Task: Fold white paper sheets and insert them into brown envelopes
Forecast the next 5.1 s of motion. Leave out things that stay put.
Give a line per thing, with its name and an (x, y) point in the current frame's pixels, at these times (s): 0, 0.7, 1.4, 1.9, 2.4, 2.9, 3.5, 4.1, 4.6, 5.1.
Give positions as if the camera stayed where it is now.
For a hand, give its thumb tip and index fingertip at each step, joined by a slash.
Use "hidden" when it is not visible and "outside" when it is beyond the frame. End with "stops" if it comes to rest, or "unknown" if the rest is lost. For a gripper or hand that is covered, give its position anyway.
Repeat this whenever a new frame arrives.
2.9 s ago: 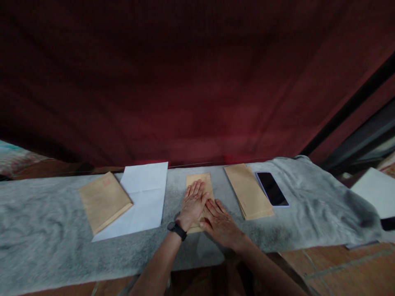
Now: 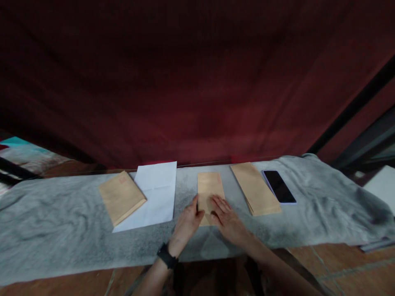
left hand: (202, 212)/(199, 198) (219, 200)/(220, 190) (223, 197)/(223, 185) (230, 220)/(229, 202) (241, 250)/(234, 219) (241, 263)/(235, 228) (235, 264)/(229, 224) (235, 267)/(229, 225) (235, 260)/(231, 229) (221, 236)/(222, 238)
right hand: (213, 216)/(210, 201) (206, 245)/(199, 227) (217, 222)/(212, 227) (228, 196)/(225, 199) (213, 203)/(208, 200) (211, 203)/(208, 192) (214, 186)/(215, 176) (210, 195)/(208, 183) (210, 208)/(203, 198) (212, 228)/(201, 216)

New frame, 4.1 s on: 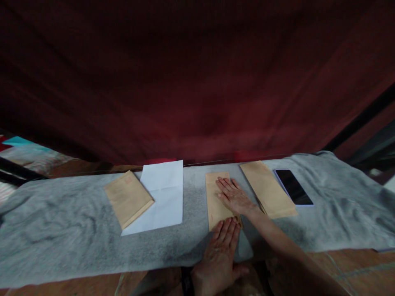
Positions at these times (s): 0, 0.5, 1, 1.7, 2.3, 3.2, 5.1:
brown envelope: (222, 200) (222, 201) (223, 201) (223, 201) (221, 200) (220, 202) (236, 188)
left hand: (251, 274)/(242, 228) (250, 266)/(244, 232) (235, 241)/(236, 243) (231, 207)/(230, 192) (233, 196)/(230, 183) (240, 226)/(241, 210) (226, 202)/(219, 191)
right hand: (219, 195)/(217, 182) (221, 210)/(212, 199) (223, 231)/(212, 218) (225, 252)/(214, 253) (223, 248)/(215, 251) (241, 215)/(230, 213) unknown

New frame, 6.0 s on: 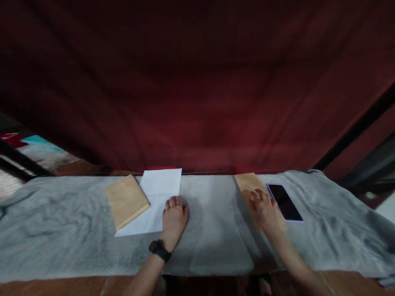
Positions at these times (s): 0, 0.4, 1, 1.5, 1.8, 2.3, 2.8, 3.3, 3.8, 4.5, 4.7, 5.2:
white paper sheet: (157, 199) (155, 200) (184, 210) (213, 213) stops
left hand: (183, 206)/(180, 198) (171, 208)/(174, 207) (207, 216)/(208, 220) (219, 222)/(215, 206) (221, 228)/(216, 210) (210, 226)/(209, 207) (207, 225)/(198, 209) (211, 235)/(213, 214) (215, 233)/(208, 213) (214, 236)/(210, 214) (215, 235)/(210, 214) (209, 229)/(200, 210)
right hand: (253, 200)/(252, 194) (244, 204)/(239, 199) (228, 207)/(224, 204) (231, 211)/(228, 200) (227, 212)/(228, 196) (217, 226)/(216, 208) (223, 222)/(229, 205) (214, 233)/(212, 214) (222, 228)/(225, 209) (217, 238)/(214, 219) (218, 235)/(216, 217) (221, 229)/(224, 211)

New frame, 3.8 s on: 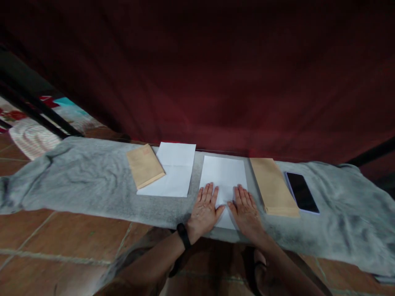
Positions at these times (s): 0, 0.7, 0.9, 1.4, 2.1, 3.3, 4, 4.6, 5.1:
white paper sheet: (224, 190) (224, 190) (224, 190) (224, 190) (224, 190) (223, 190) (222, 199) stops
left hand: (223, 207)/(218, 188) (222, 209)/(219, 190) (222, 208)/(219, 190) (217, 202)/(211, 185) (221, 201)/(223, 186) (202, 175)/(202, 167) (201, 182)/(203, 173) (222, 185)/(224, 175) (217, 178)/(221, 167)
right hand: (230, 204)/(236, 188) (224, 211)/(224, 194) (225, 209)/(226, 193) (229, 205)/(234, 189) (224, 202)/(223, 188) (239, 189)/(243, 177) (242, 188)/(242, 180) (225, 183)/(224, 175) (221, 178)/(222, 170)

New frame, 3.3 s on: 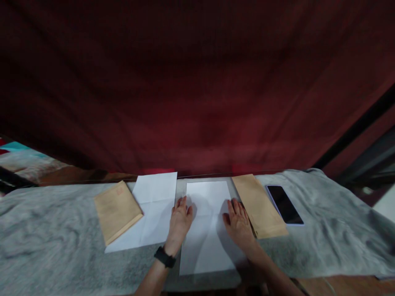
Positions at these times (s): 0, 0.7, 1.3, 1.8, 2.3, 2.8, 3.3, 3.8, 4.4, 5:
white paper sheet: (210, 222) (211, 234) stops
left hand: (187, 207)/(187, 198) (187, 216)/(188, 205) (209, 214)/(210, 202) (203, 207)/(206, 193) (201, 204)/(197, 193) (198, 204)/(192, 193) (209, 213)/(211, 197) (205, 210)/(203, 197) (198, 213)/(192, 200) (208, 232)/(209, 212)
right hand: (227, 215)/(229, 201) (230, 214)/(229, 204) (212, 212)/(210, 202) (207, 206)/(207, 196) (211, 205)/(214, 193) (217, 204)/(223, 193) (208, 211)/(207, 198) (212, 211)/(210, 199) (219, 212)/(223, 197) (211, 230)/(209, 212)

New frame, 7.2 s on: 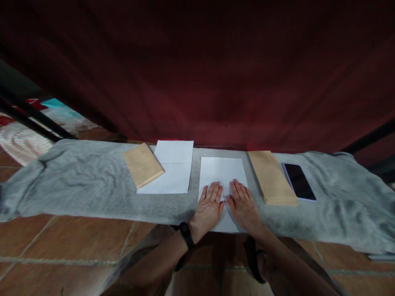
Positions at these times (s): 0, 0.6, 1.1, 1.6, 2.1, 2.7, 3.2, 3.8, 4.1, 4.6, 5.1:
left hand: (223, 204)/(223, 188) (239, 236)/(234, 199) (239, 235)/(238, 203) (238, 227)/(237, 200) (220, 205)/(224, 189) (219, 198)/(216, 183) (218, 199)/(215, 184) (215, 199)/(214, 187) (218, 204)/(215, 190) (220, 207)/(218, 191) (220, 207)/(218, 191)
right hand: (229, 199)/(232, 184) (234, 192)/(234, 180) (238, 189)/(238, 176) (231, 190)/(231, 177) (225, 198)/(226, 183) (226, 195)/(230, 182) stops

